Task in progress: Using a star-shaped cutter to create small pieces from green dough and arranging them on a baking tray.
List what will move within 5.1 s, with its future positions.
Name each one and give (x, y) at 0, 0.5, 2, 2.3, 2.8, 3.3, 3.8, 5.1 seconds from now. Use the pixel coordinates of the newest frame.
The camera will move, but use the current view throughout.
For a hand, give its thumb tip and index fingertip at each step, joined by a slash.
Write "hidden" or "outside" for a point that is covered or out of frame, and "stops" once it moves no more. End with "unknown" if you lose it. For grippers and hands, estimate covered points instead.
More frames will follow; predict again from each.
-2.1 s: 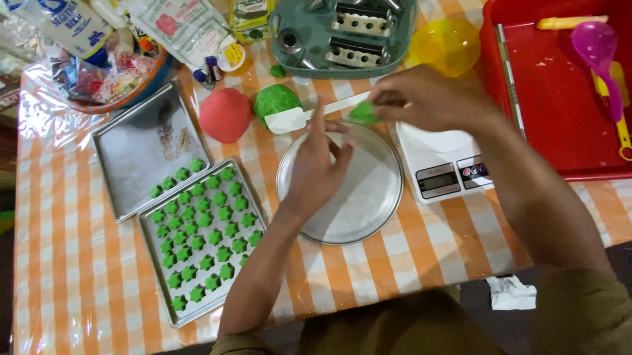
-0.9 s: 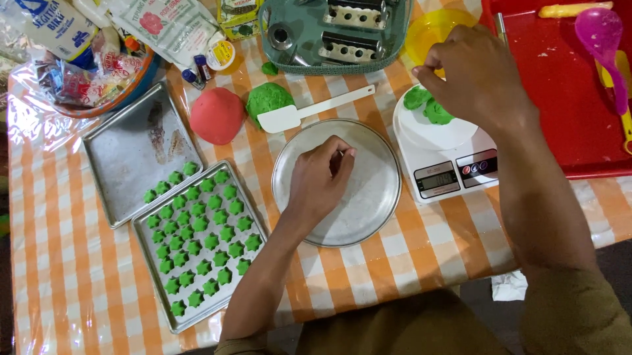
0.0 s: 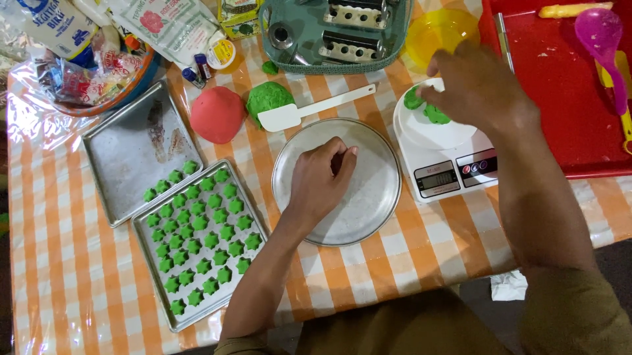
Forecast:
kneadable lump of green dough: (427, 106) (417, 99) (311, 169) (308, 163) (321, 176) (337, 123) (297, 141) (294, 163)
left hand: (352, 151)/(340, 170) (352, 150)/(340, 171) (276, 120)/(306, 139) (284, 145)/(285, 118) (297, 161)/(256, 117) (289, 141)/(284, 108) (272, 131)/(295, 111) (292, 127)/(316, 129)
right hand: (419, 94)/(433, 70) (409, 116)/(412, 82) (311, 119)/(293, 111) (310, 130)/(285, 119) (308, 158)/(286, 156) (322, 102)/(324, 139) (287, 144)/(283, 121) (346, 86)/(319, 85)

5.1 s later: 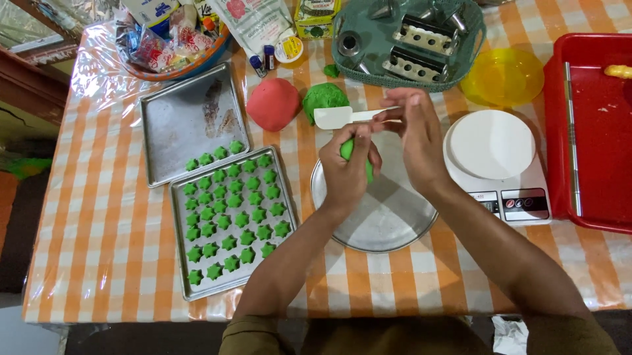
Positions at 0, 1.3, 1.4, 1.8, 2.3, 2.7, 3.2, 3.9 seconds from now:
kneadable lump of green dough: (355, 158) (360, 140) (364, 143) (380, 142) (365, 140) (355, 139) (372, 159) (384, 148)
left hand: (361, 125)/(381, 131) (364, 117)/(374, 93) (363, 123)/(371, 98) (394, 144)/(390, 108) (385, 144)/(388, 127) (380, 129)/(386, 121) (358, 131)/(352, 103) (376, 156)/(384, 122)
right hand: (421, 97)/(391, 92) (366, 149)/(361, 111) (368, 153)/(369, 117) (380, 150)/(387, 121) (372, 147)/(381, 125) (389, 117)/(390, 106) (370, 139)/(369, 138) (408, 114)/(393, 136)

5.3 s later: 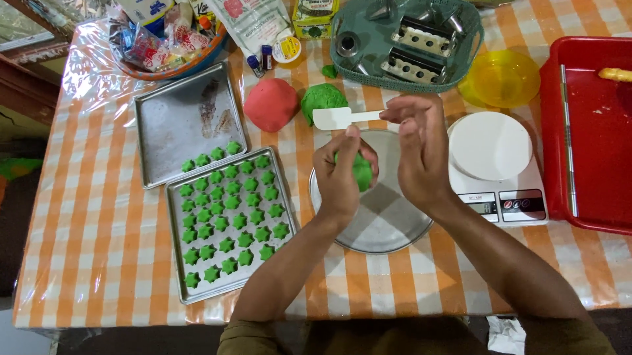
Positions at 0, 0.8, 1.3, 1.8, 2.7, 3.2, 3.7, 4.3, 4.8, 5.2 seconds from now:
kneadable lump of green dough: (358, 171) (378, 146) (385, 139) (371, 160) (367, 164) (376, 138) (378, 174) (368, 161) (370, 168) (377, 142)
left hand: (352, 127)/(374, 161) (345, 131)/(337, 95) (367, 147)/(386, 140) (382, 164)/(382, 102) (344, 143)/(343, 104) (366, 142)/(385, 121) (355, 157)/(378, 154) (394, 153)/(398, 144) (357, 135)/(378, 171) (356, 134)/(338, 100)
right hand: (414, 123)/(401, 101) (368, 140)/(384, 120) (395, 138)/(394, 129) (381, 167)/(384, 134) (361, 168)/(347, 134) (390, 135)/(376, 121) (393, 151)/(387, 168) (396, 135)/(408, 87) (383, 148)/(370, 117) (373, 138)/(374, 116)

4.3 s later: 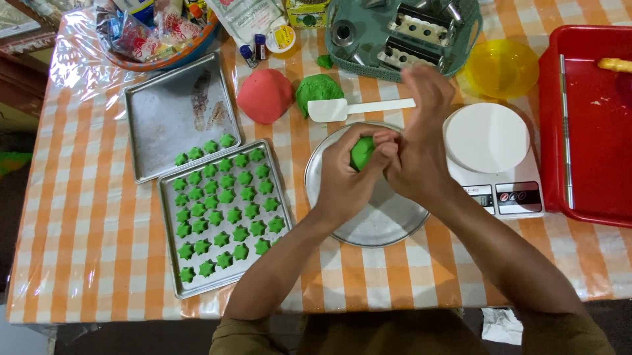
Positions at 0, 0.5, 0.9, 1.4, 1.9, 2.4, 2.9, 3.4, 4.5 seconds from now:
kneadable lump of green dough: (363, 153) (366, 161) (373, 134) (391, 153) (391, 143) (367, 159) (361, 167) (362, 157) (378, 169)
left hand: (390, 145)/(394, 136) (352, 127)/(374, 164) (350, 126)/(332, 89) (361, 141)/(377, 121) (362, 143)/(362, 103) (390, 154)/(389, 110) (356, 132)/(367, 153) (334, 132)/(321, 93) (365, 134)/(388, 121)
right hand: (392, 126)/(404, 76) (379, 139)/(366, 108) (369, 130)/(370, 107) (389, 142)/(379, 126) (409, 122)/(405, 115) (386, 149)/(400, 91) (385, 126)/(380, 103) (354, 161)/(348, 131) (390, 152)/(393, 168)

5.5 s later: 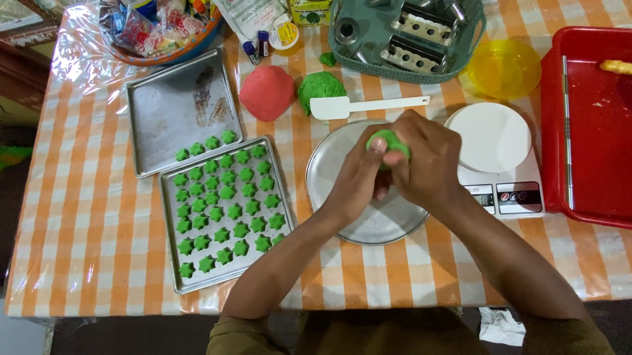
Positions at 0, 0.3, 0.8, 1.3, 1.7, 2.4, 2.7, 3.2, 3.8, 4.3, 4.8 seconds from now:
kneadable lump of green dough: (388, 147) (369, 135) (374, 144) (384, 153) (383, 158) (366, 168) (386, 171) (381, 153) (384, 171) (385, 157) (386, 171)
left hand: (375, 139)/(401, 132) (365, 129)/(383, 121) (374, 141)/(376, 144) (379, 141)/(386, 158) (381, 147)/(381, 164) (372, 148)/(366, 95) (379, 148)/(377, 95) (389, 161)/(360, 93) (374, 138)/(406, 133) (378, 147)/(395, 114) (361, 152)/(375, 170)
right hand: (387, 167)/(392, 147) (384, 157)/(391, 94) (399, 117)/(368, 107) (399, 163)/(394, 129) (407, 119)/(390, 129) (384, 156)/(382, 168) (405, 143)/(381, 134) (386, 152)/(377, 135) (388, 159)/(394, 151) (412, 121)/(405, 135) (403, 136)/(401, 152)

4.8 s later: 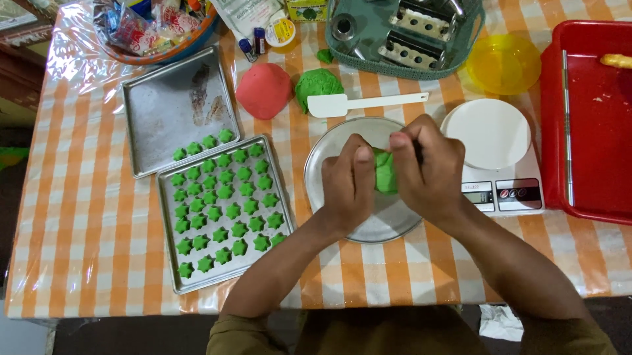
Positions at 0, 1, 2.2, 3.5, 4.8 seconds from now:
kneadable lump of green dough: (384, 171) (366, 171) (361, 161) (383, 175) (379, 151)
left hand: (359, 151)/(373, 169) (370, 130)/(393, 123) (330, 116)/(372, 130) (374, 154)/(392, 103) (346, 131)/(347, 96)
right hand: (400, 134)/(399, 151) (375, 145)/(381, 163) (352, 169)/(343, 130) (401, 137)/(390, 145) (376, 141)/(385, 124)

